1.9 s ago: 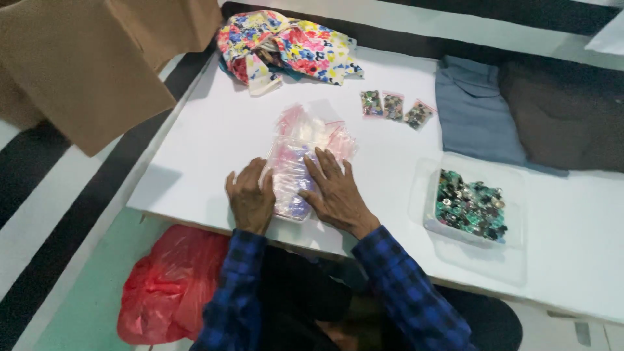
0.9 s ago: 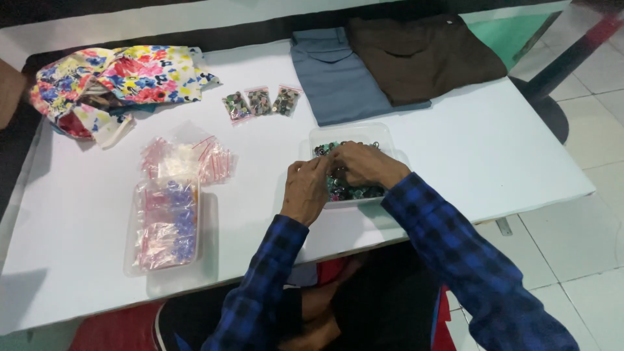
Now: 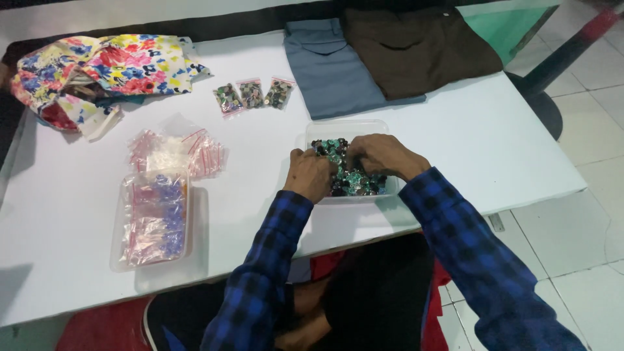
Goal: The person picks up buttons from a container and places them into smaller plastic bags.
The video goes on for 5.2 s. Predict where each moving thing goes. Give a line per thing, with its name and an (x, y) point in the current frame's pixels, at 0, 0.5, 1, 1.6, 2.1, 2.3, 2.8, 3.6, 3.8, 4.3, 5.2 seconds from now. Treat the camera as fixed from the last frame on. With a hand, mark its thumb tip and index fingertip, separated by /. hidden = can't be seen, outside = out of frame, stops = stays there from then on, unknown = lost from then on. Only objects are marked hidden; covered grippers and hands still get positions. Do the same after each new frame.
left hand: (327, 177)/(329, 178) (323, 168)/(329, 164) (329, 169)/(333, 168) (317, 169)/(333, 139) (320, 153)/(331, 141) (318, 149)/(330, 133) (319, 154)/(330, 137) (330, 154)/(332, 145) (334, 158)/(334, 145) (325, 147)/(326, 143) (337, 154)/(333, 147)
right hand: (359, 159)/(348, 158) (357, 157)/(343, 149) (359, 159)/(345, 159) (334, 173)/(335, 175) (355, 157)/(344, 144) (343, 164)/(333, 151) (330, 171)/(333, 165) (343, 144)/(337, 140) (340, 149)/(334, 143) (336, 154)/(324, 148) (335, 149)/(329, 157)

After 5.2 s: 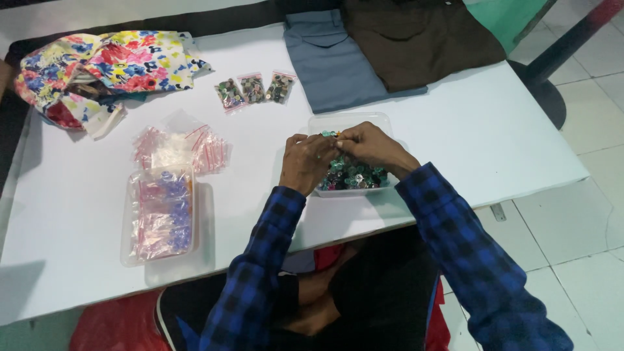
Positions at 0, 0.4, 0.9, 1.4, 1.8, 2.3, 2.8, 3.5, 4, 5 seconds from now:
left hand: (340, 150)/(336, 142) (333, 147)/(333, 139) (334, 146)/(334, 140) (333, 146)/(332, 141) (333, 147)/(333, 144) (332, 148)/(333, 143) (333, 148)/(333, 142) (333, 149)/(333, 145) (332, 152)/(334, 147) (286, 163)/(282, 157)
right hand: (338, 145)/(332, 153) (350, 154)/(348, 156) (379, 145)/(372, 149) (366, 132)/(352, 132) (351, 133)/(337, 135) (354, 139)/(342, 140) (389, 156)/(380, 151) (374, 160)/(370, 158) (359, 159)/(358, 147) (298, 161)/(293, 157)

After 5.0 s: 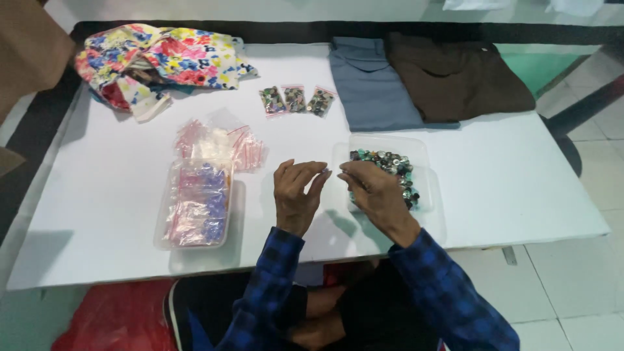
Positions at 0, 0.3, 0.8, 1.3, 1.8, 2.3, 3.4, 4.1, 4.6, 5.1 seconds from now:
left hand: (329, 173)/(327, 167) (285, 198)/(283, 191) (291, 206)/(288, 196) (294, 206)/(291, 197) (295, 205)/(288, 187) (373, 196)/(373, 193) (363, 177)/(369, 178) (358, 183)/(369, 178) stops
right hand: (343, 173)/(339, 168) (294, 201)/(291, 193) (298, 205)/(301, 185) (302, 200)/(298, 188) (306, 198)/(304, 182) (405, 190)/(396, 191) (403, 174)/(380, 169) (388, 182)/(382, 177) (391, 175)/(382, 175) (394, 176)/(390, 173)

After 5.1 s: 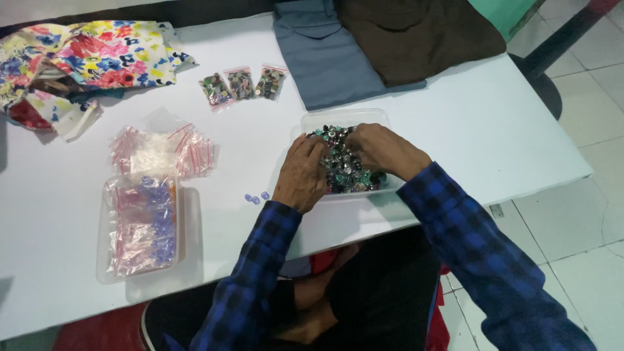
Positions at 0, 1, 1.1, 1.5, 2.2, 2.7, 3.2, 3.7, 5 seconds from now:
left hand: (319, 166)/(329, 158) (329, 152)/(332, 150) (332, 151)/(333, 145) (342, 158)/(338, 150) (344, 157)/(336, 151) (340, 155)/(333, 148) (335, 152)/(333, 145) stops
right hand: (358, 154)/(354, 151) (348, 150)/(346, 147) (346, 150)/(343, 148) (341, 152)/(338, 146) (341, 146)/(333, 140) (377, 168)/(372, 158) (366, 146)/(343, 136) (363, 144)/(357, 137) (374, 145)/(366, 146)

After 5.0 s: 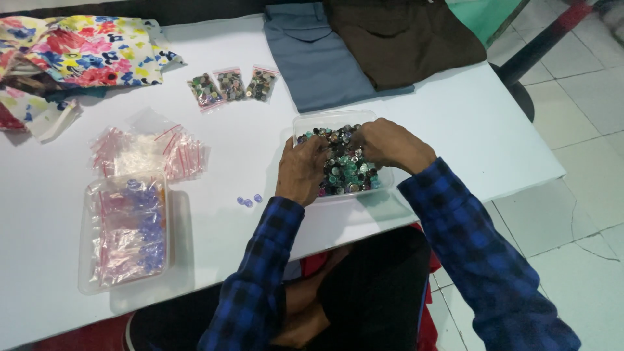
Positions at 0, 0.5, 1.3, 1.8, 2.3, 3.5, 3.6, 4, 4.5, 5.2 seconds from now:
left hand: (328, 153)/(326, 148) (327, 154)/(327, 148) (326, 154)/(325, 148) (326, 156)/(325, 149) (326, 157)/(326, 149) (314, 146)/(315, 143) (315, 147)/(317, 145) stops
right hand: (367, 148)/(358, 149) (363, 146)/(346, 146) (366, 157)/(363, 152) (350, 161)/(348, 160) (345, 150)/(339, 146) (346, 154)/(336, 151) (348, 151)/(338, 152) (344, 165)/(336, 159) (347, 145)/(342, 132) (336, 161)/(329, 155)

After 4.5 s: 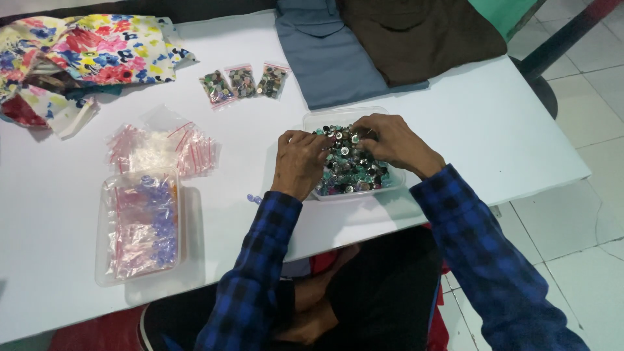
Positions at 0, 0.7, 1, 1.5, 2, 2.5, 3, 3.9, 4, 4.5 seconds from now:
left hand: (327, 151)/(330, 146) (326, 149)/(327, 145) (315, 143)/(311, 140) (254, 215)/(247, 211) (258, 217)/(244, 207) (290, 200)/(291, 188) (324, 177)/(326, 171) (320, 168)/(334, 155) (321, 156)/(333, 145) (320, 151)/(329, 149)
right hand: (358, 143)/(352, 130) (346, 160)/(340, 153) (325, 145)/(324, 137) (264, 220)/(263, 217) (259, 218)/(262, 208) (341, 172)/(327, 165) (353, 176)/(329, 179) (355, 177)/(352, 175) (347, 183)/(343, 183) (363, 150)/(340, 144)

